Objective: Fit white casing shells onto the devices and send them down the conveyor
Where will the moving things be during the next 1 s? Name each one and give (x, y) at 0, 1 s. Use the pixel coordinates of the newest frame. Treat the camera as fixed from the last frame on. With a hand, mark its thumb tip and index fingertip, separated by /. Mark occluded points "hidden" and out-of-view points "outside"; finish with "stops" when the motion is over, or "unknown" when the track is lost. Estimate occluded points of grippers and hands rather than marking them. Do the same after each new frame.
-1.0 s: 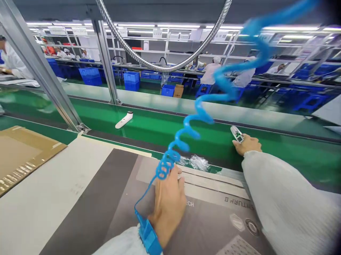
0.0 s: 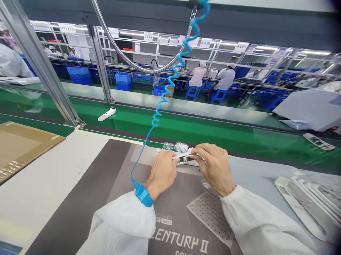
white thermometer body with circuit board: (182, 156) (167, 151)
left hand: (176, 159)/(177, 160) (176, 148)/(171, 150)
right hand: (191, 153)/(190, 156) (285, 172)/(284, 173)

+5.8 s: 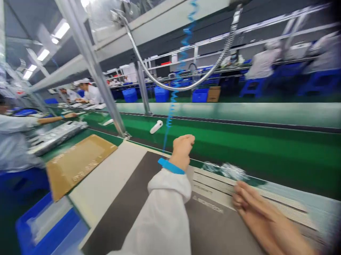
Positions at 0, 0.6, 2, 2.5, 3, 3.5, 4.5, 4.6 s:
white thermometer body with circuit board: hidden (336, 135) (336, 135) (336, 135) (294, 136) (268, 159) (254, 150) (253, 149)
left hand: (197, 138)/(196, 139) (188, 138)/(186, 140) (192, 132)/(186, 138) (188, 134)/(184, 136) (188, 134)/(186, 134) (258, 167)/(262, 167) (252, 160)/(256, 164) (247, 159)/(253, 161)
right hand: (246, 192)/(240, 184) (248, 192)/(242, 183) (245, 196)/(243, 183) (264, 177)/(257, 172) (293, 142)/(297, 139) (298, 143)/(273, 139) (266, 144)/(275, 154) (264, 142)/(268, 153)

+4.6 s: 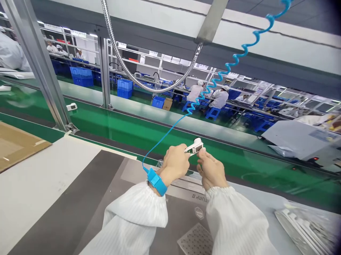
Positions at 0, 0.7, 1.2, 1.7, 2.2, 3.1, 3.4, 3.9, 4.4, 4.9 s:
white thermometer body with circuit board: (192, 149) (177, 138) (181, 142) (178, 142) (176, 139) (202, 198) (202, 201) (183, 190) (195, 189) (138, 129)
white casing shell: hidden hidden (303, 241) (212, 215) (174, 191) (203, 204) (201, 204) (181, 193) (194, 188) (139, 128)
left hand: (187, 156)/(190, 158) (180, 139)/(179, 138) (185, 141)/(184, 143) (183, 138)/(182, 141) (174, 129)/(176, 138) (202, 216)/(193, 187) (198, 214)/(184, 193) (193, 194)/(188, 178) (180, 190)/(179, 196) (138, 130)/(136, 127)
right hand: (198, 145)/(197, 152) (228, 185)/(227, 184) (301, 239)/(304, 245) (201, 203)/(196, 209) (188, 204)/(187, 179) (207, 175)/(191, 175) (203, 178)/(197, 185) (192, 178)/(182, 178) (204, 177)/(201, 177) (192, 177)/(186, 174)

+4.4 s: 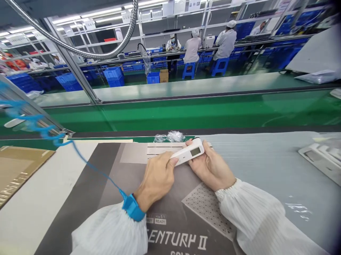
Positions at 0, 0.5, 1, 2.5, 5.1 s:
white thermometer body with circuit board: (185, 154) (126, 114) (61, 119) stops
white casing shell: (185, 154) (126, 114) (61, 118) stops
left hand: (177, 159)/(179, 165) (127, 115)/(125, 113) (148, 134)/(147, 133) (154, 141)/(154, 138) unknown
right hand: (202, 139)/(197, 141) (189, 143)/(183, 142) (183, 153)/(183, 146) (182, 159)/(184, 145) unknown

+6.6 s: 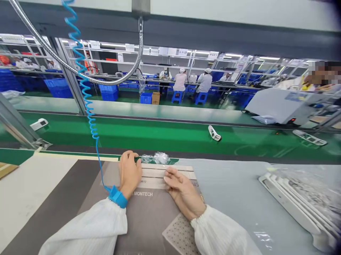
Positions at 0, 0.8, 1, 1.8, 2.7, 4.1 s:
white thermometer body with circuit board: (214, 133) (214, 133) (214, 133) (174, 137) (127, 161) (132, 162)
left hand: (138, 159)/(138, 157) (138, 158)/(137, 155) (138, 158)/(138, 156) (142, 156)/(143, 154) (135, 164)/(140, 164) (142, 159)/(143, 164)
right hand: (166, 177)/(167, 170) (169, 173)/(167, 173) (170, 170)/(172, 168) (184, 125)/(181, 124) (157, 159)/(160, 165) (237, 176)/(251, 184)

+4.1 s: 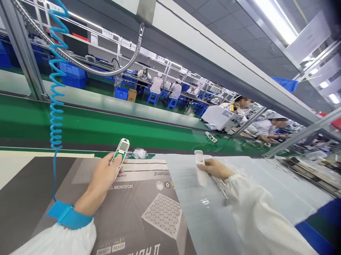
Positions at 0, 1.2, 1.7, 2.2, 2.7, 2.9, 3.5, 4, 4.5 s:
white thermometer body with circuit board: (119, 155) (160, 163) (160, 178) (145, 170) (152, 166) (148, 168) (103, 136) (94, 125) (94, 125)
white casing shell: (201, 168) (169, 165) (167, 180) (151, 171) (153, 169) (148, 167) (103, 135) (94, 124) (94, 124)
right hand: (195, 164)/(203, 169) (149, 165)/(142, 156) (159, 160)/(156, 163) (152, 160)/(140, 163) (160, 155)/(154, 157) (157, 155)/(144, 154) (142, 162)/(140, 158) (142, 164)/(141, 159) (139, 172)/(142, 160)

